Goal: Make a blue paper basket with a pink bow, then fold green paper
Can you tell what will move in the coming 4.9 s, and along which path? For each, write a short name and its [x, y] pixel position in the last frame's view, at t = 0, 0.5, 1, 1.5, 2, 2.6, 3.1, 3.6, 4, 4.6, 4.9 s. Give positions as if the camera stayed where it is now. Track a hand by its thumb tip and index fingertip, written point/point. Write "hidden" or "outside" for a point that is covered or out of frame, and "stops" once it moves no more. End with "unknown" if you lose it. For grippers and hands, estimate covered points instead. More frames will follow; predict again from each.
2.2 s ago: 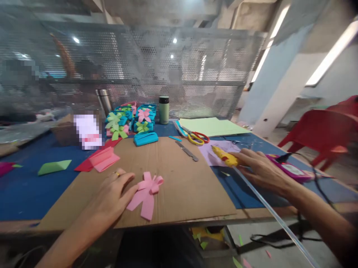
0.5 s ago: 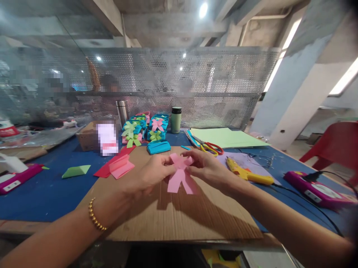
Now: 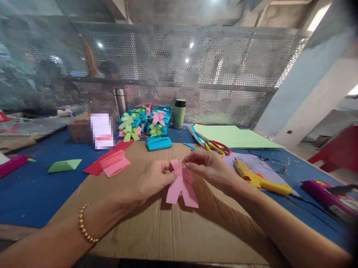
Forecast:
left hand: [182, 177]/[183, 180] [180, 177]/[183, 183] [183, 174]/[184, 181] [180, 175]/[181, 181] [181, 170]/[180, 178] [183, 170]/[182, 179] [186, 175]/[181, 183] [185, 176]/[183, 176] [183, 177]/[182, 177] [179, 169]/[175, 166] [181, 171]/[178, 169]
right hand: [186, 165]/[184, 167] [188, 167]/[184, 170] [184, 170]/[181, 173] [187, 172]/[180, 174] [190, 172]/[182, 174] [192, 164]/[183, 164] [190, 174]/[183, 171] [190, 175]/[187, 173] [188, 176]/[186, 174] [186, 170]/[182, 161] [189, 172]/[182, 158]

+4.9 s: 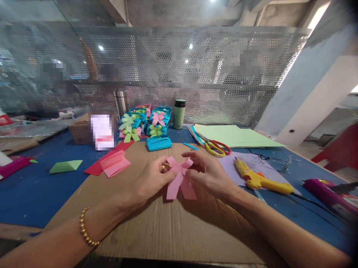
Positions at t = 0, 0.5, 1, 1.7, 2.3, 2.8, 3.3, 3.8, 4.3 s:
left hand: [181, 170]/[178, 168] [187, 173]/[184, 176] [185, 176]/[182, 180] [184, 177]/[184, 180] [181, 177]/[179, 178] [182, 174]/[181, 174] [178, 170]/[176, 169] [177, 171]/[176, 173] [178, 174]/[176, 175]
right hand: [189, 171]/[182, 158] [188, 173]/[180, 157] [187, 176]/[178, 159] [186, 174]/[177, 161] [184, 170]/[177, 158] [184, 171]/[178, 157] [178, 167]/[178, 167] [179, 165]/[179, 173] [181, 165]/[180, 170]

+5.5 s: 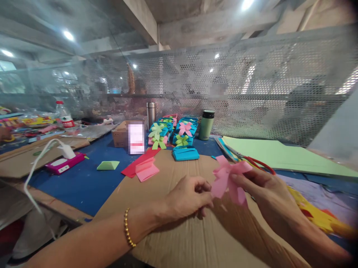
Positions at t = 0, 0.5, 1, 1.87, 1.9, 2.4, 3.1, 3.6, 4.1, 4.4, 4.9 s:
pink paper bow: [229, 176] [268, 164] [232, 193] outside [330, 158] [237, 195] [205, 181] [210, 188] stops
yellow hot glue gun: [316, 214] [316, 214] [316, 214] [316, 214] [316, 214] [316, 214] [316, 214] [316, 214] [316, 214] [316, 214] outside
left hand: [213, 199]/[213, 198] [177, 151]/[177, 156] [183, 164]/[179, 153] [196, 159]/[194, 153] [199, 160]/[197, 154] [233, 178]/[221, 169] [200, 179]/[207, 163] [235, 186]/[242, 181] [328, 262]/[313, 258] outside [221, 182]/[220, 181]
right hand: [229, 174]/[228, 179] [266, 160]/[259, 158] [226, 185]/[232, 190] [342, 152]/[332, 158] [313, 156]/[307, 163] [236, 176]/[234, 182] [256, 165]/[245, 167] [255, 160]/[241, 166] outside/[338, 141] outside [344, 218]/[340, 227]

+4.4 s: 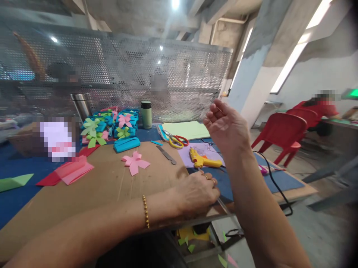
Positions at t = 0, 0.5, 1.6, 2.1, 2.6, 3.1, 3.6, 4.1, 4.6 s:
yellow hot glue gun: [201, 160] [190, 159] [196, 157] [197, 154] [155, 114] [161, 124] [161, 127] [157, 129] [151, 133]
blue paper basket: [126, 144] [126, 144] [133, 141] [134, 141] [137, 140] [151, 144] [151, 148] [150, 150] [154, 157]
left hand: [210, 196]/[210, 194] [146, 155]/[146, 155] [124, 134]/[123, 133] [126, 138]/[125, 134] [131, 143]/[129, 135] [141, 146]/[141, 138] [141, 140]/[145, 142] [143, 141]/[146, 144] [147, 145]/[152, 149]
right hand: [221, 102]/[217, 101] [190, 151]/[196, 157] [203, 162]/[201, 159] [204, 157]/[202, 156] [170, 125]/[170, 136] [162, 132]/[162, 136] [159, 141]/[161, 141] [155, 142]/[158, 140] [149, 148]/[152, 136]

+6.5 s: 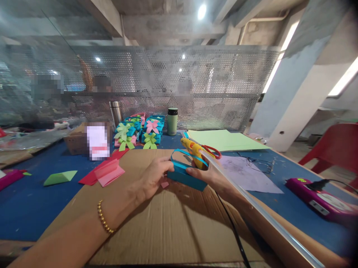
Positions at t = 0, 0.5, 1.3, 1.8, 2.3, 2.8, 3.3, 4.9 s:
yellow hot glue gun: [194, 150] [194, 151] [203, 146] [203, 144] [204, 144] [203, 146] [193, 158] [192, 158]
blue paper basket: [187, 175] [188, 178] [184, 168] [184, 168] [184, 166] [168, 149] stops
left hand: [175, 171]/[177, 166] [183, 161]/[178, 168] [178, 156]/[179, 159] [177, 154]/[177, 154] [180, 156]/[177, 154] [163, 142]/[159, 143] stops
right hand: [185, 169]/[188, 154] [187, 170]/[190, 161] [193, 162]/[190, 152] [193, 162]/[194, 154] [194, 159]/[197, 157] [201, 155]/[201, 171] [190, 168]/[187, 169] [191, 166]/[192, 181]

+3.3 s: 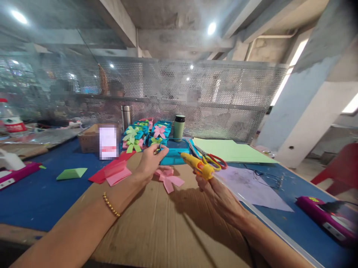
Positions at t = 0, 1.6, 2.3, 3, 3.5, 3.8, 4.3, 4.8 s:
yellow hot glue gun: [200, 166] [199, 166] [199, 165] [200, 165] [199, 165] [198, 166] [228, 154] [242, 190]
blue paper basket: [175, 156] [175, 158] [175, 158] [175, 158] [175, 156] [175, 157] [167, 153] [163, 148]
left hand: [171, 147]/[166, 149] [172, 149]/[167, 151] [171, 149]/[168, 151] [172, 149]/[168, 151] [170, 147]/[167, 149] [172, 148]/[168, 150] [166, 145]/[161, 146] [160, 140]/[156, 141]
right hand: [197, 176]/[193, 176] [198, 173]/[198, 189] [199, 174]/[193, 176] [199, 174]/[193, 175] [199, 173]/[196, 179] [197, 174]/[192, 172] [228, 164]/[222, 161] [231, 173]/[229, 170]

